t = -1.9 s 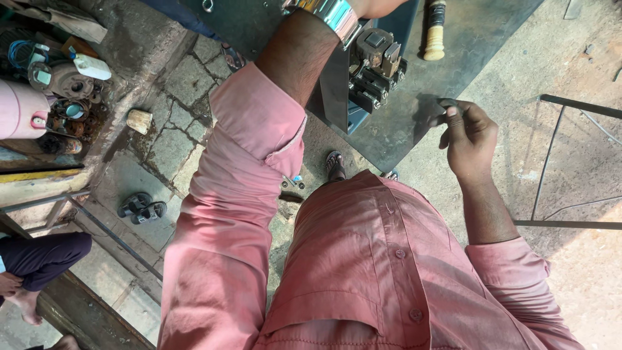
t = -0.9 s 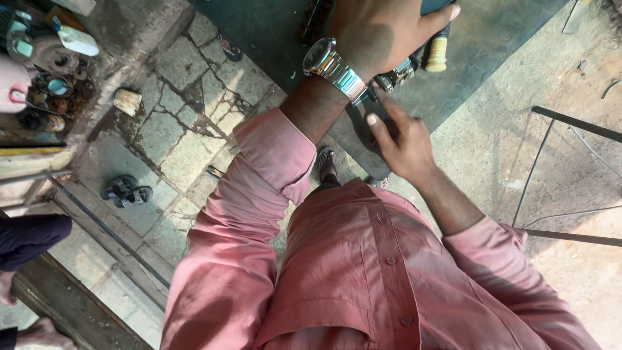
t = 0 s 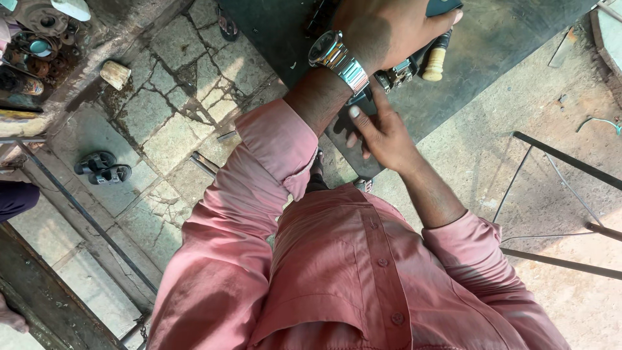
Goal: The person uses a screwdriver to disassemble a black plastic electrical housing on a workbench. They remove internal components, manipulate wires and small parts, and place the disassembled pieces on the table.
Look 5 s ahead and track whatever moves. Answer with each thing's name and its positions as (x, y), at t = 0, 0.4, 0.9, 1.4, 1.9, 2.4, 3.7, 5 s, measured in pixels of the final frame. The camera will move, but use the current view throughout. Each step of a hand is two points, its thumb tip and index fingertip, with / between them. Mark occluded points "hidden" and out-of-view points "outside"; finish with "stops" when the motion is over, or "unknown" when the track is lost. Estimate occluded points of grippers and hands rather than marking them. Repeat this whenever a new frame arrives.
dark teal electrical housing box: (391, 66) (394, 67) (371, 71) (321, 101) (375, 91) (390, 97) (389, 102) (375, 98)
left hand: (454, 19)/(419, 8) (452, 24)/outside (420, 28)/outside (361, 58)/(347, 21) (422, 55)/(423, 8) (436, 62)/(439, 12) (430, 76)/(445, 28) (424, 76)/(440, 34)
right hand: (353, 111)/(371, 74) (348, 108)/(366, 79) (330, 120)/(343, 89) (291, 145)/(306, 107) (339, 130)/(341, 117) (347, 131)/(351, 100) (332, 135)/(347, 85) (325, 137)/(344, 86)

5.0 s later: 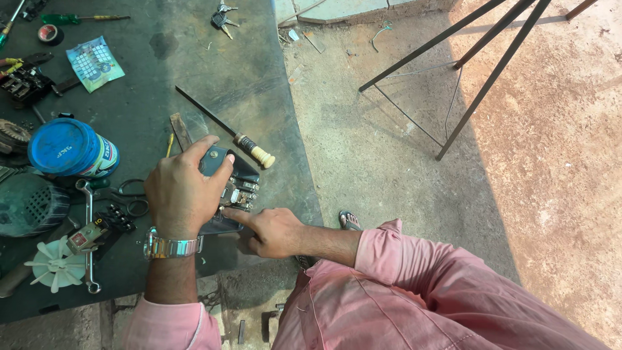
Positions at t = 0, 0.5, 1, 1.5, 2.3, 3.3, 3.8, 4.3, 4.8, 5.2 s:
dark teal electrical housing box: (229, 191) (232, 191) (228, 195) (224, 193) outside outside (224, 243) (231, 195) (237, 193) (238, 198)
flat file with cream handle: (227, 129) (227, 129) (227, 129) (227, 129) (227, 129) (227, 129) (227, 129) (227, 129) (200, 114) (189, 108)
small grey sandpaper piece: hidden hidden hidden hidden (330, 203) (315, 238) (189, 167) hidden hidden hidden
left hand: (231, 156)/(214, 138) (235, 158)/(220, 139) (231, 164)/(214, 142) (224, 168)/(199, 143) outside outside (198, 293)/(201, 286) (244, 236)/(219, 252) (254, 237)/(214, 248) (255, 239)/(220, 249)
right hand: (252, 243)/(225, 208) (258, 243)/(229, 208) (255, 242)/(225, 209) (254, 238)/(226, 211) (336, 203)/(334, 194) (323, 237)/(328, 238) (208, 160)/(198, 165) (203, 104)/(195, 107) (220, 136)/(196, 111) (217, 104)/(205, 96)

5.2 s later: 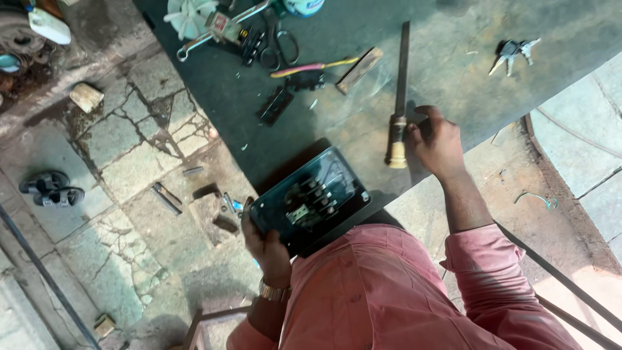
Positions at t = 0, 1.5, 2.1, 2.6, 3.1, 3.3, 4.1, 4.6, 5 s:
dark teal electrical housing box: (309, 201) (327, 183) (330, 182) (335, 178) (322, 185) (352, 183) stops
black contactor block with coil: hidden hidden hidden hidden outside (476, 10) (378, 185) (437, 170) (457, 146)
small grey sandpaper piece: hidden hidden (434, 92) (434, 92) (434, 92) (434, 92) (434, 92) (462, 98) (481, 93)
left hand: (274, 228)/(250, 200) (294, 233)/(263, 220) (297, 232)/(267, 223) (304, 230)/(274, 224) (292, 229)/(262, 221) (277, 228)/(251, 222) (343, 180)/(370, 156) (384, 163)/(424, 142) (411, 140)/(431, 123)
right hand: (412, 125)/(419, 107) (391, 65)/(402, 74) outside unknown

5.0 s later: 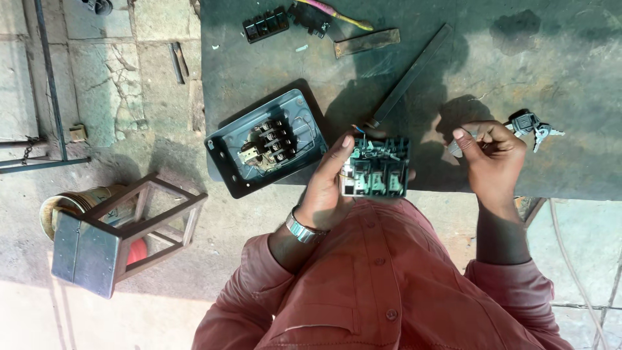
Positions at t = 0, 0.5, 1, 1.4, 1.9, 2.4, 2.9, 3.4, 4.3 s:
black contactor block with coil: (375, 167) (370, 159) (370, 159) (366, 167) (364, 172) (372, 173) (376, 166) (377, 171) (362, 183)
small grey sandpaper piece: (463, 140) (437, 158) (437, 164) (449, 169) (452, 167) (442, 172) (420, 185) (404, 184) hidden
left hand: (347, 140)/(383, 137) (350, 139)/(372, 130) (347, 136)/(369, 128) (361, 153)/(363, 137) (363, 161)/(361, 144) (377, 170)/(367, 147) (390, 174)/(373, 148) (389, 179)/(372, 157) (377, 188)/(364, 169)
right hand: (458, 130)/(467, 139) (436, 165)/(446, 148) (435, 171)/(450, 167) (446, 173)/(447, 169) (446, 165)/(446, 159) (430, 178)/(437, 165) (419, 187)/(428, 183) (409, 184)/(412, 175) (395, 197)/(396, 185)

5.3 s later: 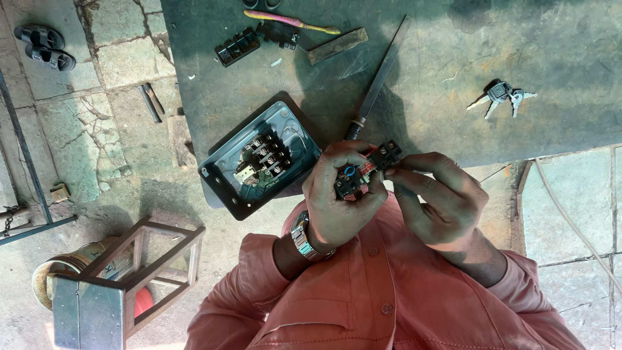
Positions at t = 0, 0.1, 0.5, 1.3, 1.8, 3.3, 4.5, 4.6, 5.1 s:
black contactor block with coil: (366, 170) (367, 170) (369, 173) (356, 161) (315, 161) outside outside outside outside
small grey sandpaper piece: hidden hidden hidden hidden hidden (197, 260) (213, 324) (211, 316) (210, 328)
left hand: (381, 175)/(361, 157) (380, 174)/(362, 158) (380, 176)/(364, 160) (365, 165)/(347, 149) (328, 165)/(301, 156) outside outside outside outside
right hand: (400, 175)/(395, 170) (400, 176)/(394, 170) (403, 178)/(397, 173) (397, 166)/(389, 156) (367, 155)/(351, 148) (206, 263)/(203, 268) (221, 328)/(217, 332) (219, 319)/(216, 323) (212, 331)/(209, 338)

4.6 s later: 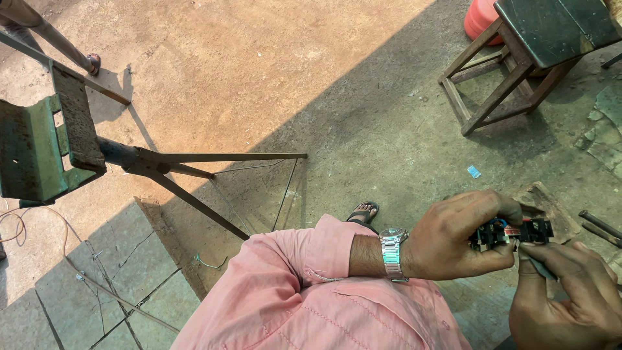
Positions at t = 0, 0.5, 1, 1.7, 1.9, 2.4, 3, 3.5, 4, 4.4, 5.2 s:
black contactor block with coil: (511, 233) (514, 230) (521, 242) (520, 258) (537, 269) (559, 271) (544, 270) (540, 278) (542, 293) (534, 315) outside
small grey sandpaper piece: (540, 267) (539, 263) (542, 286) (502, 294) (514, 306) hidden hidden hidden hidden (500, 333) hidden
left hand: (512, 254)/(510, 221) (509, 249)/(512, 219) (513, 252)/(524, 229) (511, 270)/(540, 251) (526, 280)/(558, 266) (543, 279)/(580, 269) (522, 271)/(570, 274) (518, 276)/(566, 283) (518, 291)/(572, 302) (512, 323)/(555, 327) outside
right hand: (525, 258)/(528, 256) (531, 253)/(531, 246) (527, 266)/(534, 259) (506, 297)/(531, 293) (514, 311)/(543, 303) (531, 303)/(559, 302) (517, 292)/(542, 299) (510, 296)/(533, 304) (505, 305)/(525, 316) (513, 338)/(525, 348) outside

